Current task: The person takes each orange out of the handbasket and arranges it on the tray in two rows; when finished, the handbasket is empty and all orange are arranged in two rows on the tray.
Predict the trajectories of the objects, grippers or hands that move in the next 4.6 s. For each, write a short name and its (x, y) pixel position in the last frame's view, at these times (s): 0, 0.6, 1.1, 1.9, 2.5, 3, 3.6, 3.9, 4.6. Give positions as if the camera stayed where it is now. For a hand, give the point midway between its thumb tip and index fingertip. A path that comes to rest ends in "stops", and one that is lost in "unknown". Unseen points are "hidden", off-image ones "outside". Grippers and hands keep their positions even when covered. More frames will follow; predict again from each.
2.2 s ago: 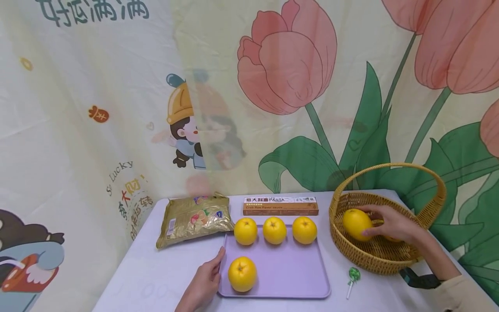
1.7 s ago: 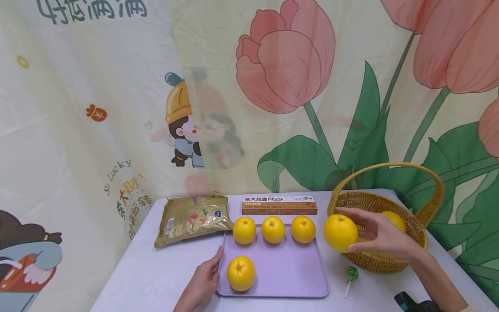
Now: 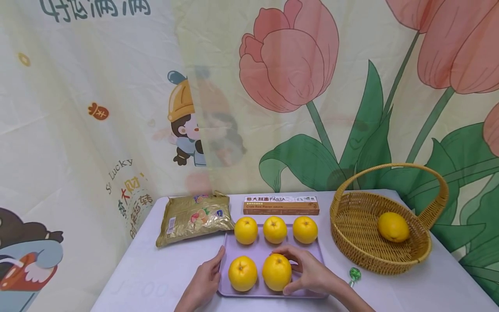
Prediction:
orange: (394, 227) (394, 227) (394, 227) (394, 227) (393, 224) (390, 225) (371, 230) (358, 238) (321, 270)
right hand: (276, 272) (276, 267) (294, 261) (377, 219) (390, 226) (387, 226) (372, 228) (359, 234) (319, 264)

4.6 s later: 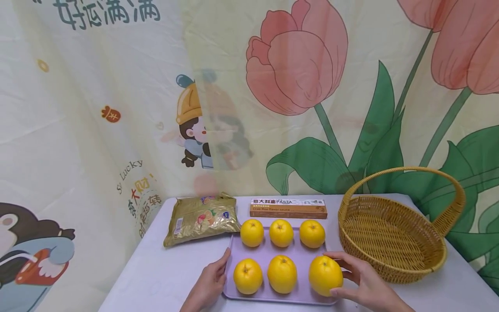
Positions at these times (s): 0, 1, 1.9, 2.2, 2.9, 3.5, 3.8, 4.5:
orange: (326, 276) (319, 278) (317, 276) (316, 276) (314, 279) (324, 278) stops
right hand: (325, 269) (317, 274) (313, 272) (313, 271) (310, 274) (319, 272) stops

